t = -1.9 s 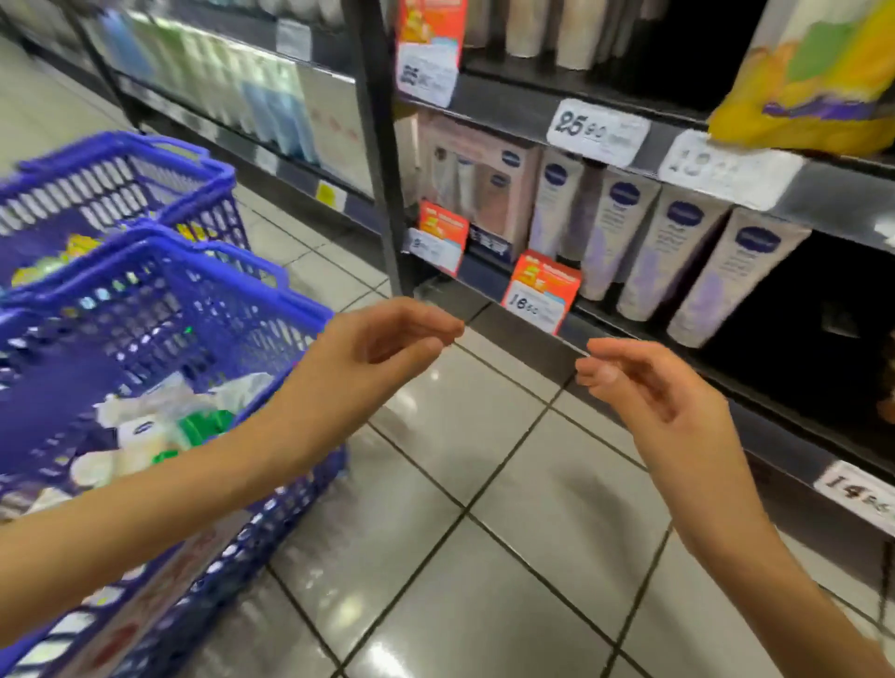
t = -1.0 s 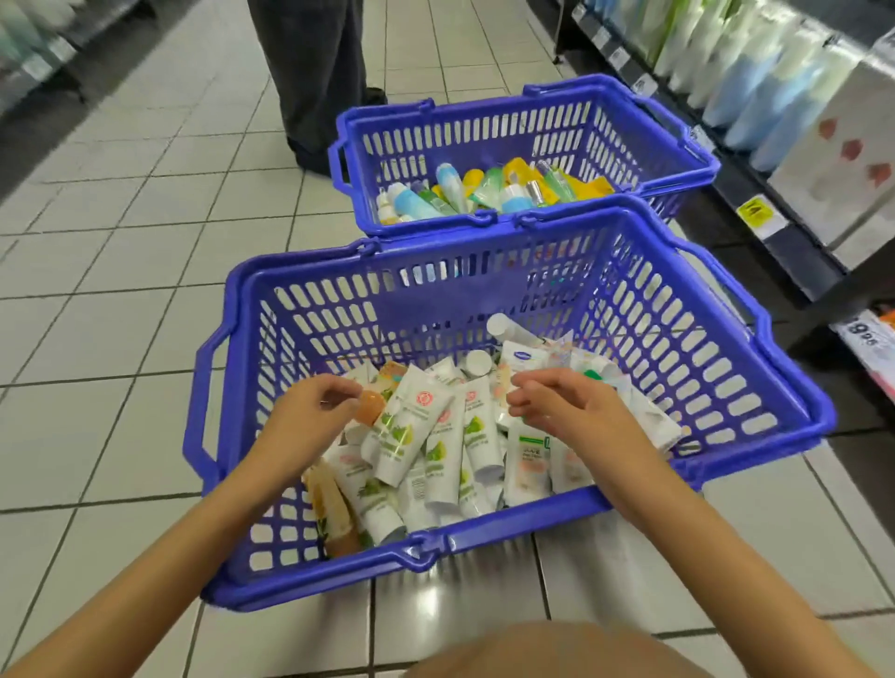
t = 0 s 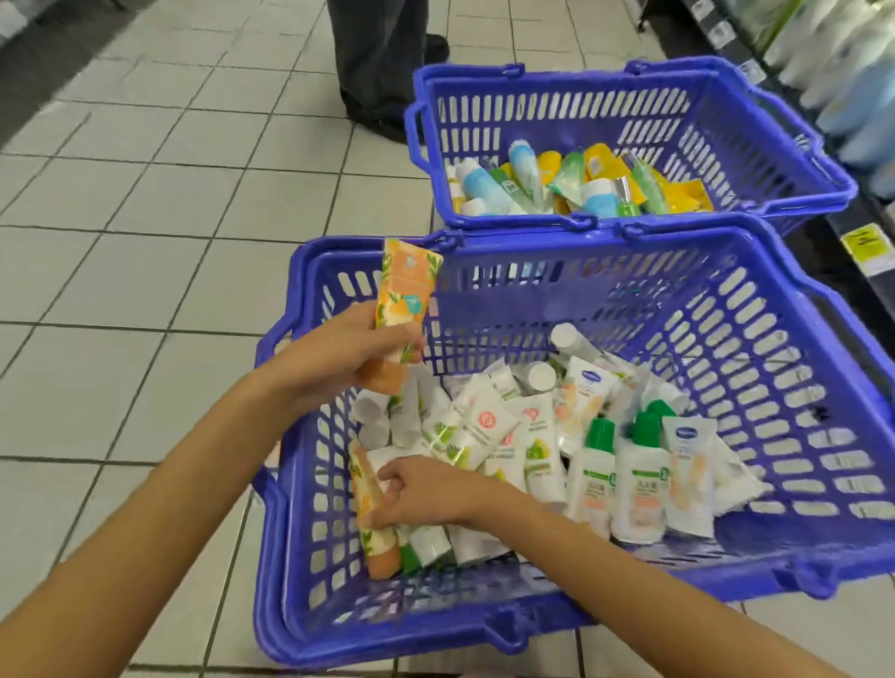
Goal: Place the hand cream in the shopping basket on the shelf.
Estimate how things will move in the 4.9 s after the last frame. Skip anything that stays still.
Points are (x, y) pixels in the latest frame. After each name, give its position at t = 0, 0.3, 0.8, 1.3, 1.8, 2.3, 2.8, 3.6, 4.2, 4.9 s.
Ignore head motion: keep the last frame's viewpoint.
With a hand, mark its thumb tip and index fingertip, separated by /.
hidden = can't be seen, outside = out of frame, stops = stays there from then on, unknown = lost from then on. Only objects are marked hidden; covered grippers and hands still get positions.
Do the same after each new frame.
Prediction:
orange hand cream tube: (400, 313) (377, 309) (575, 282) outside outside outside hidden hidden hidden hidden
orange hand cream tube: (372, 512) (373, 516) (630, 431) hidden hidden hidden hidden hidden hidden hidden
left hand: (422, 333)/(428, 328) (400, 314)/(407, 302) (596, 278)/(604, 285) outside outside outside unknown
right hand: (361, 521)/(377, 476) (339, 509)/(363, 462) (653, 364)/(594, 397) unknown

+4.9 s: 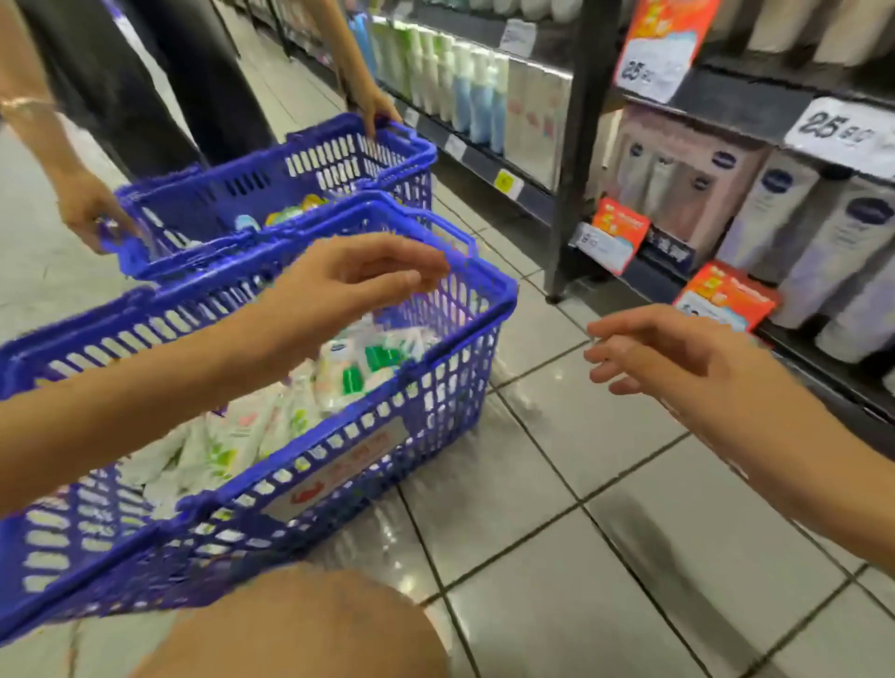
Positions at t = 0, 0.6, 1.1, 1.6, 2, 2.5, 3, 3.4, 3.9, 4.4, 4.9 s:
white tube with green leaf print: hidden (226, 445) (265, 437) (251, 333) (777, 349) outside outside outside outside outside outside
white tube with green leaf print: hidden (256, 408) (266, 413) (297, 321) outside outside hidden hidden hidden hidden outside
left hand: (419, 285)/(449, 267) (219, 450)/(217, 451) (263, 455)/(253, 410) (254, 313)/(269, 310) (756, 398)/(834, 360) outside outside unknown
right hand: (602, 344)/(580, 334) (295, 358)/(284, 365) (282, 428)/(295, 421) (310, 340)/(304, 334) outside outside unknown

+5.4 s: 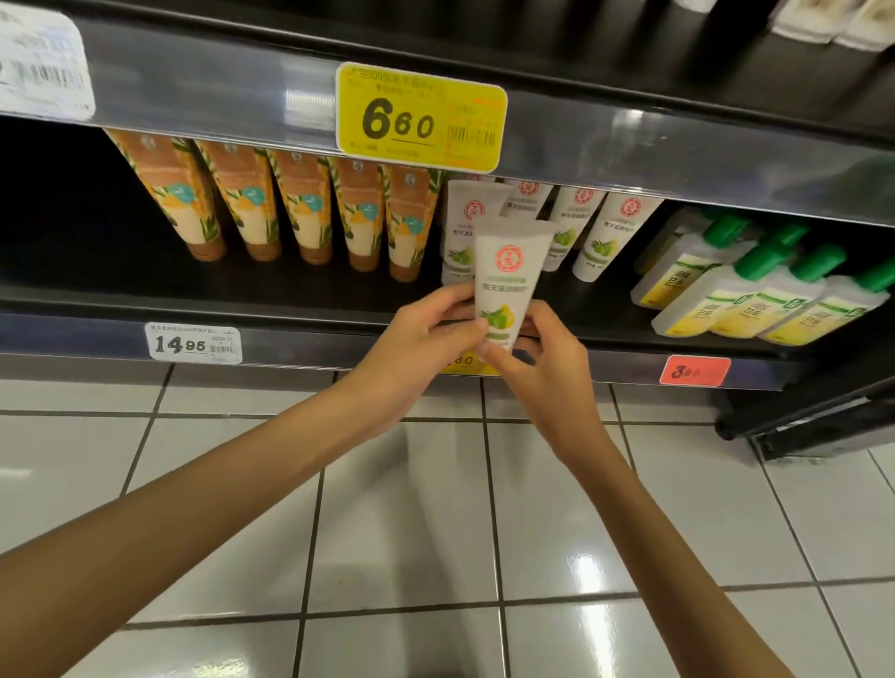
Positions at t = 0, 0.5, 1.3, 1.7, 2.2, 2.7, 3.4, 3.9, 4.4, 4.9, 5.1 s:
white tube with green leaf print: (505, 284) (529, 242) hidden hidden hidden hidden hidden hidden hidden hidden hidden
white lotion bottle with green cap: hidden hidden hidden hidden hidden outside hidden hidden (842, 107) outside outside
left hand: (488, 322)/(499, 277) (300, 359)/(321, 330) outside unknown
right hand: (474, 336)/(494, 302) (502, 278)/(523, 256) outside unknown

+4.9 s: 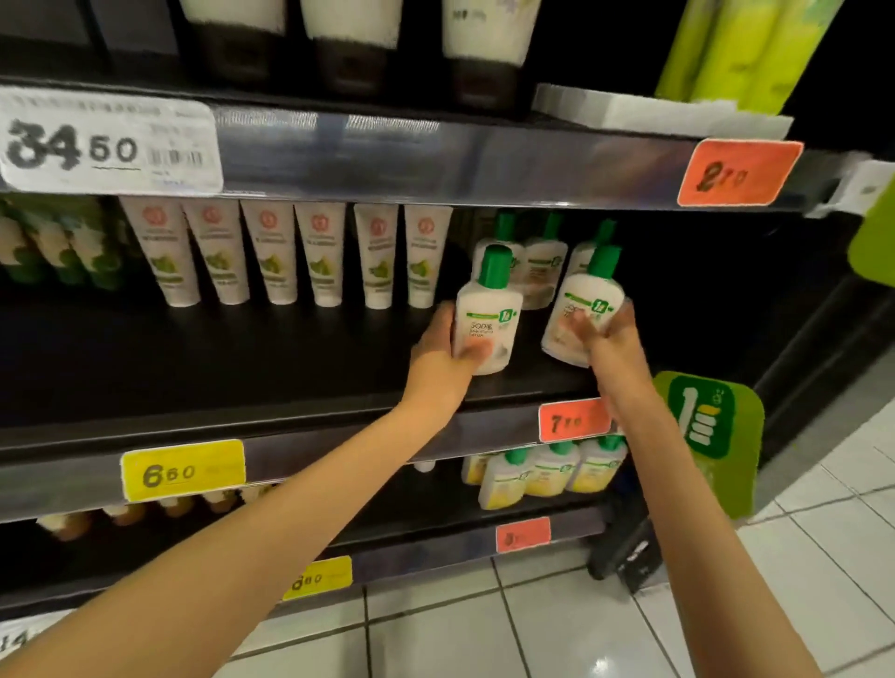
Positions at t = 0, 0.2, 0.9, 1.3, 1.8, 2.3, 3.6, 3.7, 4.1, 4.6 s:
white lotion bottle with green cap: (487, 316) (508, 302) (520, 293) (538, 289) (544, 285) (553, 285) hidden hidden hidden hidden
white lotion bottle with green cap: (585, 310) (595, 310) (599, 306) (613, 295) (610, 288) (607, 284) hidden hidden hidden hidden
left hand: (487, 341)/(466, 307) (515, 324)/(490, 298) (518, 326)/(500, 294) (538, 325)/(518, 296) (541, 318)/(524, 299) (547, 320)/(530, 302) outside unknown
right hand: (570, 310)/(589, 295) (581, 313)/(607, 290) (560, 313)/(634, 295) (583, 309)/(636, 295) (579, 314)/(635, 297) (578, 317)/(619, 305) outside outside unknown

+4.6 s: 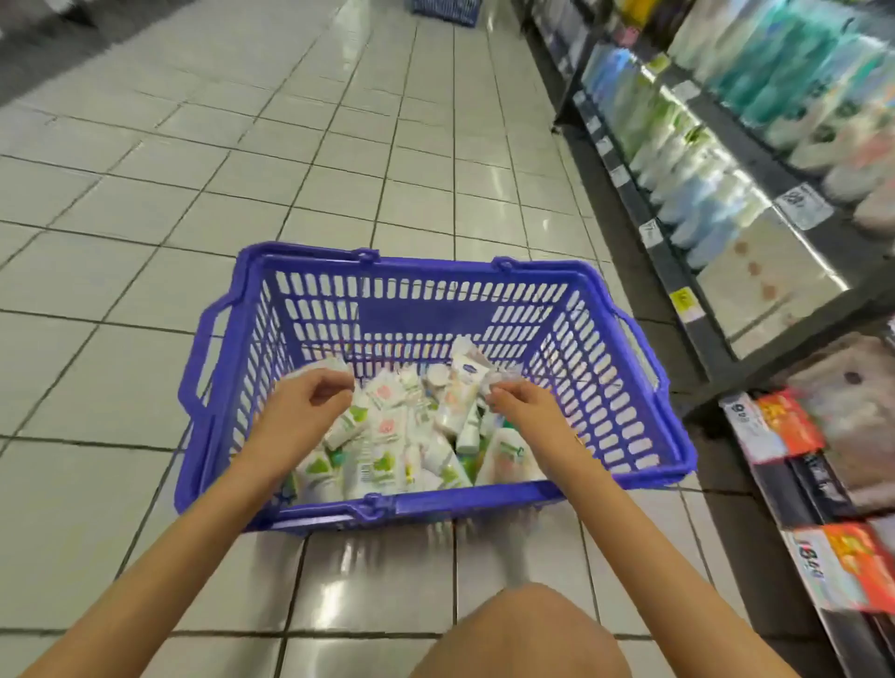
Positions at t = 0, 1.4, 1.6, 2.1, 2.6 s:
white and peach Vaseline tube: (460, 393) (423, 343) (426, 340) (438, 352) (571, 342)
white lotion bottle with green cap: (506, 459) (503, 460) (504, 461) (479, 424) (629, 395)
left hand: (348, 392)/(356, 380) (444, 369)/(422, 347) (444, 368)/(422, 344) (452, 375)/(450, 359) (578, 368)/(600, 350)
right hand: (492, 398)/(488, 410) (471, 440)/(508, 440) (473, 444)/(507, 427) (476, 405)/(479, 400) (632, 374)/(623, 361)

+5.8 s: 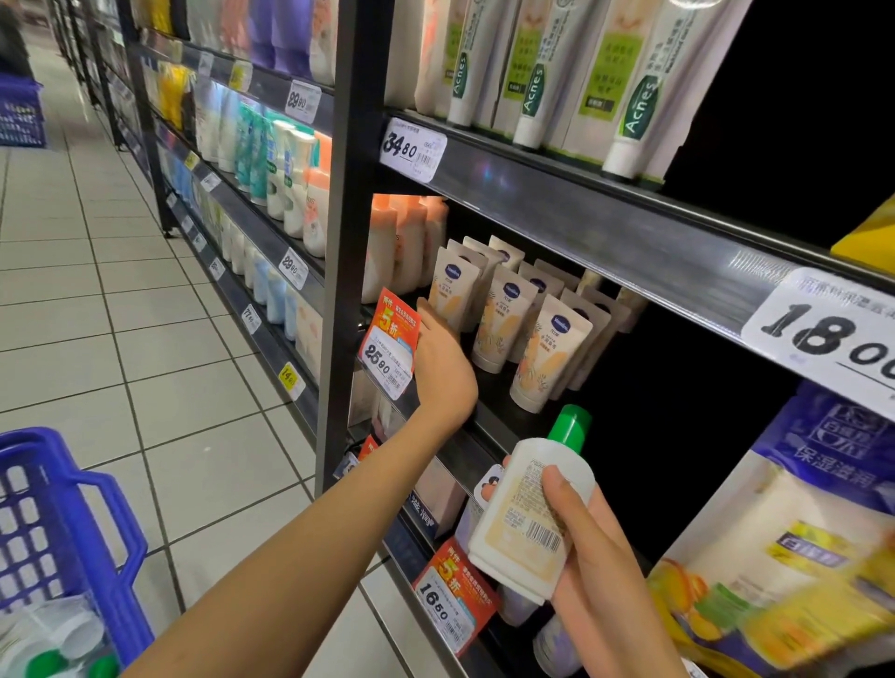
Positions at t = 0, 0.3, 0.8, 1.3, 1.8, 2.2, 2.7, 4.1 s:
white lotion bottle with green cap: (531, 510) (526, 509) (498, 535) outside hidden hidden hidden hidden
left hand: (446, 348)/(421, 299) (438, 346)/(405, 296) (427, 441)/(437, 423) outside unknown
right hand: (534, 482)/(525, 452) (526, 472)/(513, 447) (494, 494)/(490, 466) unknown

